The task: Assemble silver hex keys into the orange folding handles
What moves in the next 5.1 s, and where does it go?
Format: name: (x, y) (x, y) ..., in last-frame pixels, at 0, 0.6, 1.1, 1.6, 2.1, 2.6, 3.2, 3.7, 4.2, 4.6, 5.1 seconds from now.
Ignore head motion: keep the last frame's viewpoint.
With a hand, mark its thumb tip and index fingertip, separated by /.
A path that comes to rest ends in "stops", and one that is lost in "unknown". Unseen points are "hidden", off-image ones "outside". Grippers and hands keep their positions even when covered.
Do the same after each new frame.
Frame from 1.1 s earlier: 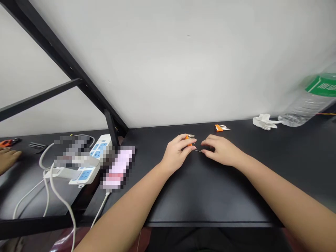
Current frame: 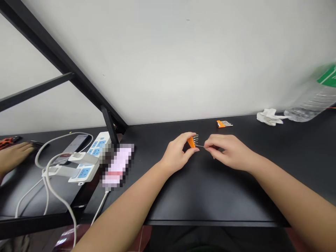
hex key set in yellow-orange holder: (192, 141) (193, 144) (190, 139) (186, 141) (183, 139) (180, 137) stops
hex key set in deep orange holder: (223, 124) (223, 124) (223, 124) (223, 124) (219, 129) (216, 134) (207, 138) (204, 167) (204, 165) (202, 169) (200, 166)
left hand: (197, 149)/(196, 136) (199, 152)/(199, 136) (195, 147)/(191, 130) (190, 146)/(191, 133) (184, 142)/(188, 128) (193, 147)/(196, 145) (194, 149)/(196, 148) (190, 153)/(195, 154) (191, 154)/(198, 156) (187, 145)/(194, 145) (192, 150)/(192, 151)
right hand: (209, 148)/(207, 152) (210, 147)/(203, 148) (202, 152)/(191, 146) (215, 132)/(211, 131) (223, 131)/(220, 120) (222, 135)/(218, 123) (221, 144)/(208, 135) (216, 148)/(209, 145) (214, 159)/(210, 159) (201, 175)/(198, 166) (196, 155)/(203, 159)

